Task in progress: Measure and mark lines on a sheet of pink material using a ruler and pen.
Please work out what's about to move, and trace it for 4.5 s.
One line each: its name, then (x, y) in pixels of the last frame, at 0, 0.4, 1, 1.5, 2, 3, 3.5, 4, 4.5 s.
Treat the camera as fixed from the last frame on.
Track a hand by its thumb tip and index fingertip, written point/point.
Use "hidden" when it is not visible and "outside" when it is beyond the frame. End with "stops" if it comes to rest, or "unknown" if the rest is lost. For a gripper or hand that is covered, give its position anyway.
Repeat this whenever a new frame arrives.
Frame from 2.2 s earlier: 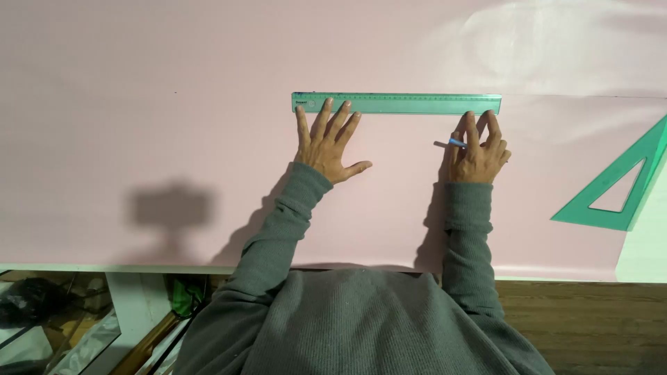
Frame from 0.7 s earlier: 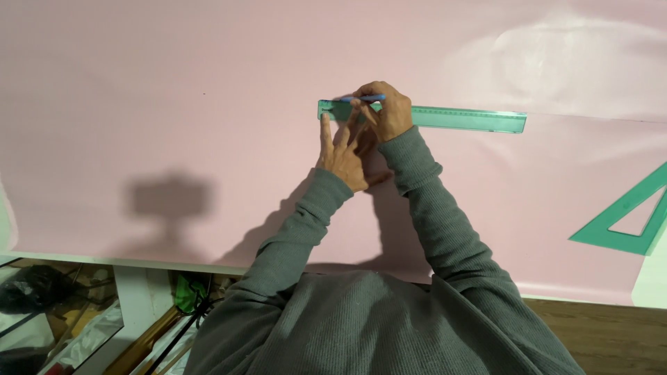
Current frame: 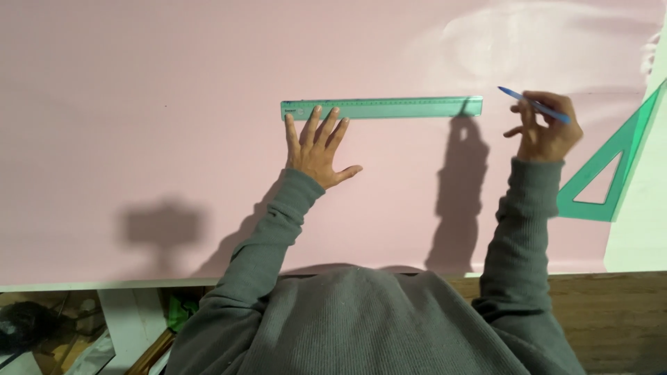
green straight ruler: (381, 108) (358, 162) (326, 205) (314, 123) (324, 117) (323, 101) stops
blue ballpoint pen: (534, 105) (507, 169) (451, 181) (406, 190) (399, 158) (405, 146) (406, 144) (405, 143) (404, 132)
left hand: (360, 171)/(345, 119) (338, 214)/(322, 174) (301, 255)/(290, 215) (286, 168)/(278, 128) (297, 169)/(287, 123) (297, 158)/(285, 109) stops
right hand: (517, 100)/(526, 98) (498, 179)/(479, 189) (467, 261)/(447, 255) (405, 183)/(394, 167) (398, 147)/(391, 132) (405, 137)/(393, 112) (403, 133)/(394, 108) (404, 131)/(394, 108) (403, 121)/(399, 109)

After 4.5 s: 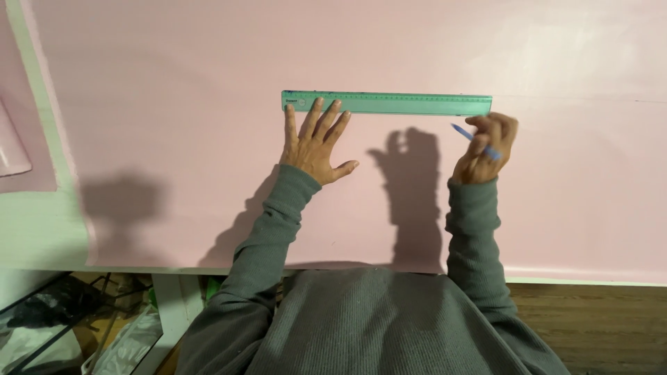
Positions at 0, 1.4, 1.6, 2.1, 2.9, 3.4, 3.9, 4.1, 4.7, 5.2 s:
green straight ruler: (387, 103) (388, 122) (381, 150) (343, 207) (214, 223) (193, 177) (210, 180) stops
blue ballpoint pen: (476, 142) (587, 168) (566, 205) (446, 232) (321, 267) (281, 283) (260, 312) (243, 296) (250, 281) (249, 285)
left hand: (356, 165)/(345, 112) (359, 178)/(350, 130) (355, 202)/(343, 158) (322, 259)/(308, 217) (194, 260)/(176, 222) (197, 197)/(171, 133) (206, 190)/(198, 131) (204, 191)/(195, 131) (206, 200)/(194, 128) (209, 199)/(196, 128)
right hand: (476, 130)/(470, 117) (572, 159)/(580, 157) (558, 200)/(542, 202) (447, 234)/(440, 226) (315, 267)/(301, 256) (271, 278)/(268, 269) (243, 301)/(241, 290) (229, 297)/(222, 276) (242, 279)/(229, 258) (248, 278)/(230, 260)

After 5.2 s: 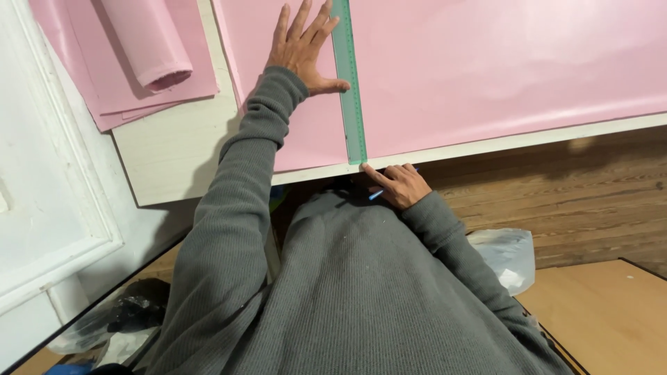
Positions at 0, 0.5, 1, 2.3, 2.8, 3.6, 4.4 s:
green straight ruler: (347, 71) (340, 63) (347, 61) (354, 43) (355, 52) (275, 68) (262, 76)
blue ballpoint pen: (385, 190) (406, 173) outside outside outside (451, 51) (445, 54)
left hand: (348, 92)/(334, 17) (341, 101)/(330, 25) (347, 92)/(335, 19) (351, 82)/(345, 14) (355, 86)/(347, 13) (279, 104)/(259, 28) (264, 100)/(246, 23)
right hand: (379, 186)/(365, 163) (383, 172)/(375, 150) outside outside outside (441, 40)/(449, 46) (433, 39)/(445, 48)

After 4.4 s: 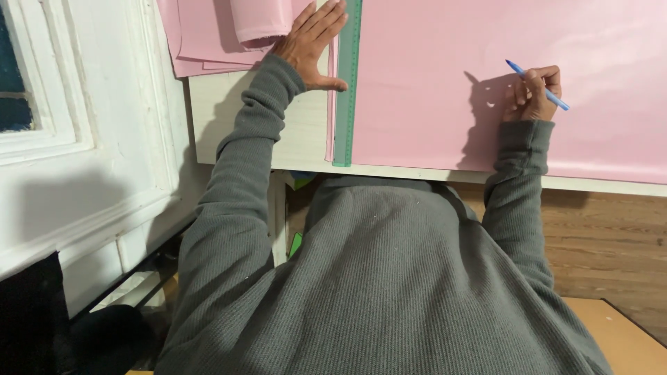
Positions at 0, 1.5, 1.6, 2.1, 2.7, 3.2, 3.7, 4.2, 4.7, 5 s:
green straight ruler: (348, 71) (345, 42) (343, 39) (347, 37) (347, 36) (393, 51) (465, 51) outside outside outside
blue ballpoint pen: (538, 85) outside outside outside outside (433, 103) (537, 79) (536, 43) (537, 35) (542, 31)
left hand: (345, 95)/(345, 15) (343, 84)/(340, 3) (342, 82)/(339, 1) (344, 81)/outside (344, 80)/outside (403, 91)/(394, 49) (431, 101)/(433, 56) (441, 42)/outside (443, 30)/outside (445, 27)/outside
right hand: (530, 69)/(539, 80) outside outside outside outside (414, 112)/(426, 92) (543, 72)/(539, 60) (548, 39)/(546, 8) (555, 26)/outside (556, 19)/outside

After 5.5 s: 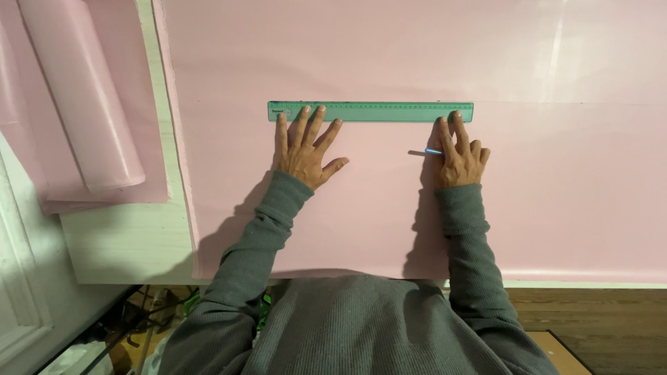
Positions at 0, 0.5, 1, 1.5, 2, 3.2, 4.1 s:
green straight ruler: (371, 111) (373, 111) (372, 108) (375, 107) (377, 102) (290, 130) (289, 116)
blue ballpoint pen: (442, 153) (442, 152) (434, 131) (322, 94) (411, 92) (376, 157) (380, 144)
left hand: (348, 161)/(339, 120) (349, 159)/(340, 119) (346, 159)/(339, 117) (345, 157)/(335, 113) (351, 153)/(341, 111) (268, 178)/(253, 136) (270, 170)/(252, 125)
right hand: (457, 144)/(445, 119) (452, 141)/(446, 116) (434, 122)/(421, 112) (310, 94)/(315, 87) (400, 92)/(403, 86) (376, 155)/(363, 139) (379, 142)/(365, 124)

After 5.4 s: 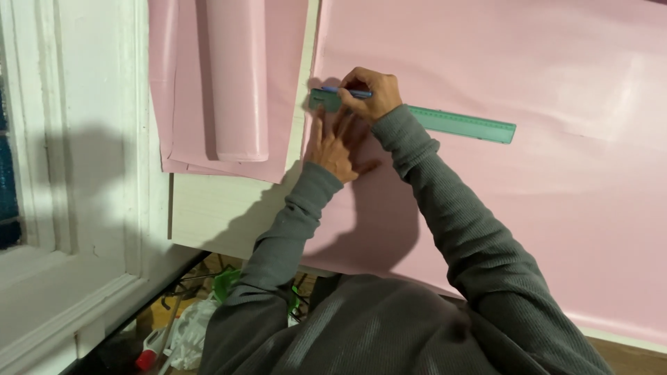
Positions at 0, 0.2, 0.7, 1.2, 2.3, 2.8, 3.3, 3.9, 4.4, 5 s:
green straight ruler: (415, 117) (417, 116) (410, 124) (435, 214) (385, 213) (552, 263) outside outside outside (526, 319)
blue ballpoint pen: (346, 92) (345, 89) (545, 139) (589, 249) outside outside outside outside outside outside
left hand: (380, 165)/(368, 117) (380, 165)/(368, 123) (381, 169)/(375, 125) (399, 241)/(398, 209) (328, 229)/(333, 223) (480, 239)/(485, 239) outside outside outside (497, 313)/(480, 288)
right hand: (340, 90)/(346, 85) (340, 87)/(346, 81) (535, 139)/(538, 132) (585, 245)/(589, 239) outside outside outside outside outside outside

